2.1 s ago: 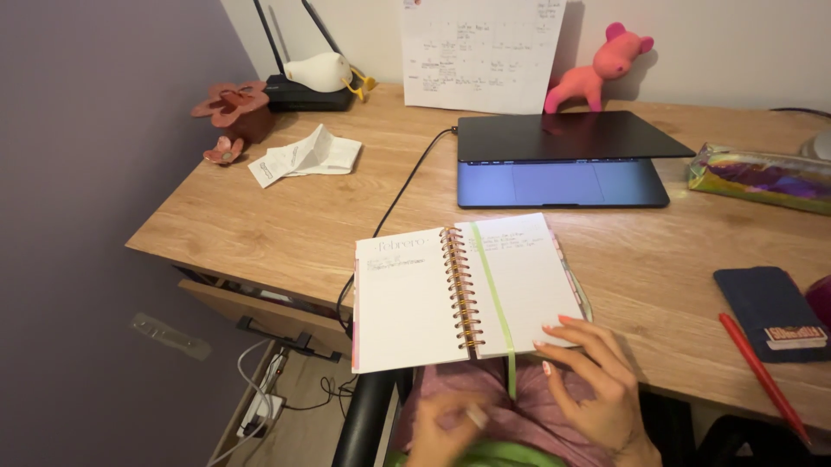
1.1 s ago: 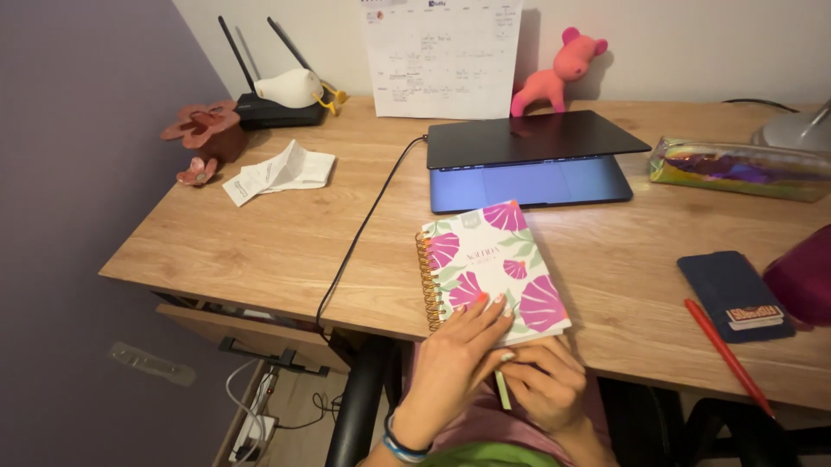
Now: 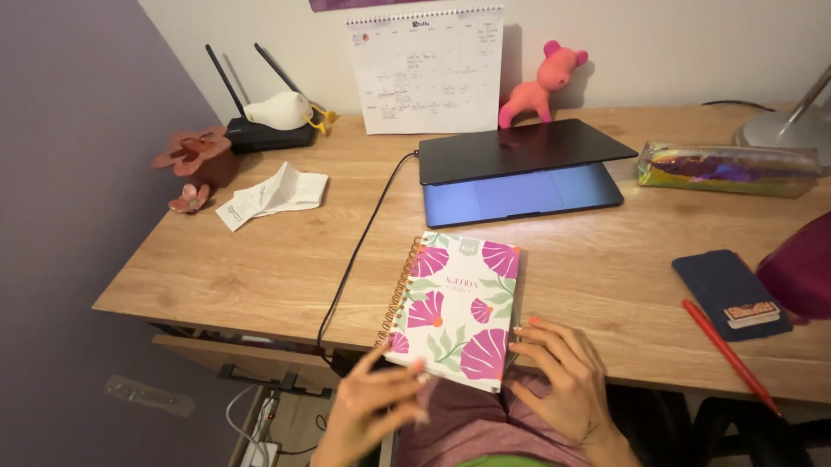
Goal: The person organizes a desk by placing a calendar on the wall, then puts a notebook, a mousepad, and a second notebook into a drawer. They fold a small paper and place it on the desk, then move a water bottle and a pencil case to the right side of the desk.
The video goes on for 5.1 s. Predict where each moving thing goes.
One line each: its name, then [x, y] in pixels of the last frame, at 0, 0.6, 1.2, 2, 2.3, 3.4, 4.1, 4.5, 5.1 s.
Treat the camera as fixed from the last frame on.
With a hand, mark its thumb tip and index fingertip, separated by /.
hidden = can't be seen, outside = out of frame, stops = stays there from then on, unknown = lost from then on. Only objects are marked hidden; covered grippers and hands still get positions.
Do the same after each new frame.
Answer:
floral spiral notebook: [454, 309] [453, 302] [457, 303] [456, 302] [461, 299] [488, 302] [490, 313] [488, 311] [478, 346]
left hand: [427, 419]/[429, 388] [489, 392]/[518, 384] [486, 393]/[508, 383] [493, 382]/[508, 374] [499, 383]/[511, 372] [480, 381]/[491, 377] [479, 399]/[480, 399] [498, 387]/[508, 389] [469, 413]/[478, 407]
right hand: [505, 374]/[511, 348] [520, 382]/[520, 382] [512, 372]/[514, 361] [507, 391]/[523, 389] [494, 418]/[506, 423] [490, 433]/[524, 429] [549, 294]/[577, 308] [547, 286]/[560, 299] [530, 269]/[579, 295]

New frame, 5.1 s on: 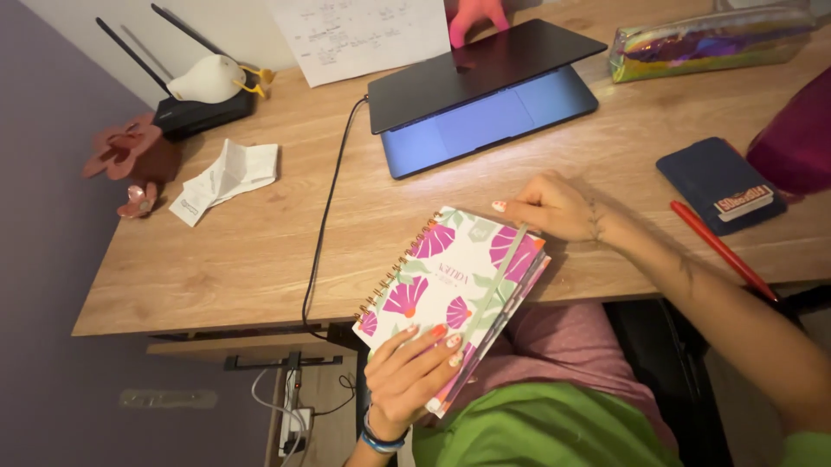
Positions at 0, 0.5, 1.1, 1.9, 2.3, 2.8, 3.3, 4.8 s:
floral spiral notebook: [452, 298] [428, 307] [374, 321] [308, 332] [290, 343] outside outside [120, 451]
wooden desk drawer: [247, 348] [247, 348] [247, 348] [263, 288] [257, 367] [243, 413] [219, 462] [219, 462]
left hand: [451, 368]/[459, 359] [451, 372]/[456, 372] [415, 447]/[396, 412] [305, 347]/[309, 333] [259, 433]/[264, 441] outside outside outside/[197, 441]
right hand: [496, 206]/[550, 223] [527, 255]/[552, 290] [456, 348]/[453, 305] [398, 354]/[393, 307] [386, 361]/[380, 315] [284, 466]/[282, 447] [266, 435]/[265, 423] [221, 439]/[197, 402]

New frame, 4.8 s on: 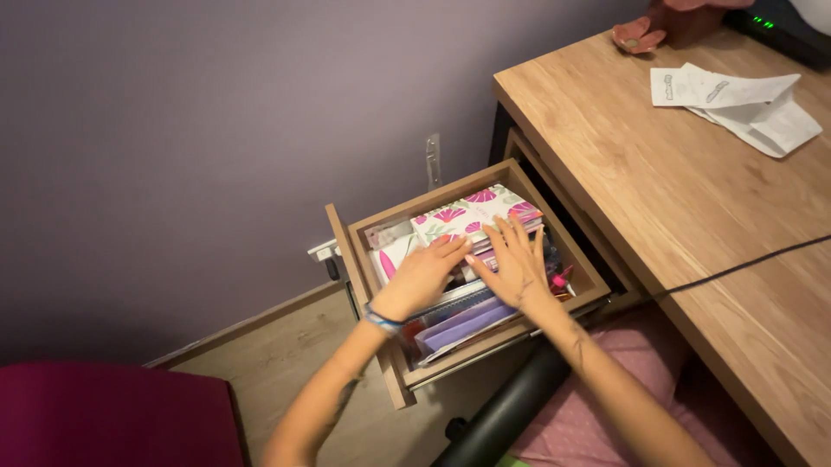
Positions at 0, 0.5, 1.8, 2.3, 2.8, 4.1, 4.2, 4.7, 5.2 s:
floral spiral notebook: [475, 218] [489, 226] [550, 215] [550, 215] hidden hidden hidden hidden hidden
wooden desk drawer: [467, 272] [477, 270] [514, 265] [530, 249] [551, 236] [568, 223] stops
left hand: [448, 280]/[468, 249] [402, 320]/[367, 277] [472, 301]/[444, 250] [510, 276]/[479, 233] [566, 242]/[518, 209] [713, 334]/[711, 265] [774, 365]/[785, 285] [776, 243]/[819, 197] [725, 128]/[749, 57]
right hand: [470, 262]/[485, 226] [471, 269]/[487, 224] [483, 291]/[479, 263] [525, 301]/[528, 256] [587, 320]/[616, 283] [704, 401]/[736, 362] [749, 410]/[818, 376] [732, 388]/[801, 350] [722, 364]/[778, 324]

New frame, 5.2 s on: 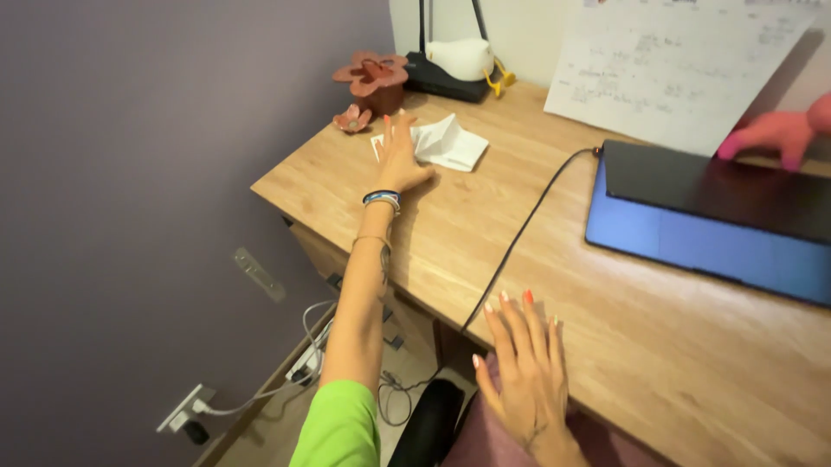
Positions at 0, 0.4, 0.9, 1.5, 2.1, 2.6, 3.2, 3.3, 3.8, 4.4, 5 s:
bunch of long paper receipts: [441, 143] [452, 178] [486, 187] outside outside outside outside outside outside outside outside
small paper receipt: [380, 148] [394, 167] [487, 261] [487, 261] [487, 261] [488, 259] [502, 409] [524, 453] outside outside hidden
left hand: [429, 171]/[414, 121] [428, 191]/[437, 172] [450, 253]/[467, 237] outside outside [462, 293]/[476, 292] [475, 418]/[485, 435] [486, 457]/outside outside outside/[632, 443] outside/[635, 426]
right hand: [479, 357]/[487, 309] [471, 355]/[486, 306] [545, 377]/[571, 325] outside/[737, 411] outside/[584, 458] [579, 456]/[571, 442] [577, 455]/[571, 440] [578, 457]/[573, 439] outside/[607, 452] outside/[656, 459] outside/[633, 459]

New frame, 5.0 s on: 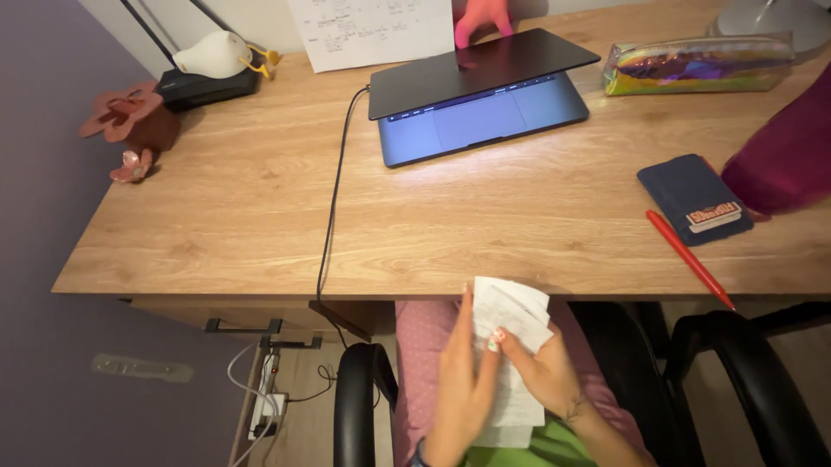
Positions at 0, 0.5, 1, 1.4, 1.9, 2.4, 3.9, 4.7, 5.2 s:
bunch of long paper receipts: [509, 357] [514, 353] [502, 364] [499, 381] [493, 367] [481, 370] [512, 293] [562, 314] [701, 346]
left hand: [490, 337]/[461, 288] [490, 351]/[460, 300] [494, 345]/[489, 320] [452, 356]/[472, 319] [461, 340]/[461, 324] [448, 345]/[447, 333] [489, 270]/[481, 248] [549, 301]/[544, 265] [694, 319]/[704, 309]
right hand: [499, 332]/[494, 311] [511, 342]/[517, 300] [499, 328]/[505, 307] [485, 345]/[494, 325] [522, 334]/[491, 309] [480, 349]/[478, 309] [524, 269]/[518, 231] [576, 298]/[582, 264] [702, 353]/[713, 344]

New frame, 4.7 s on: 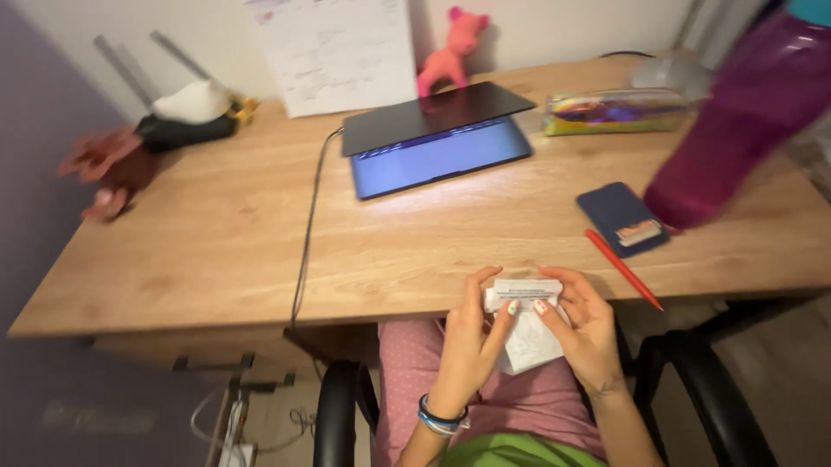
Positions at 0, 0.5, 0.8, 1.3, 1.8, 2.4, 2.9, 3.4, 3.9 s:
bunch of long paper receipts: [526, 318] [643, 336] [695, 368] [711, 438] [693, 441] [732, 437] [741, 402] [517, 290] [450, 429]
left hand: [513, 303]/[506, 272] [633, 310]/[641, 303] [687, 343]/[698, 327] [712, 428]/[782, 360] [706, 437]/[817, 366] [680, 417]/[810, 392] [692, 393]/[799, 343] [505, 288]/[500, 245] [418, 431]/[429, 415]
right hand: [538, 304]/[541, 274] [647, 345]/[653, 335] [715, 366]/[750, 347] [742, 410]/[744, 392] [731, 410]/[724, 395] [717, 406]/[722, 414] [712, 374]/[736, 357] [520, 285]/[527, 243] [454, 419]/[443, 381]

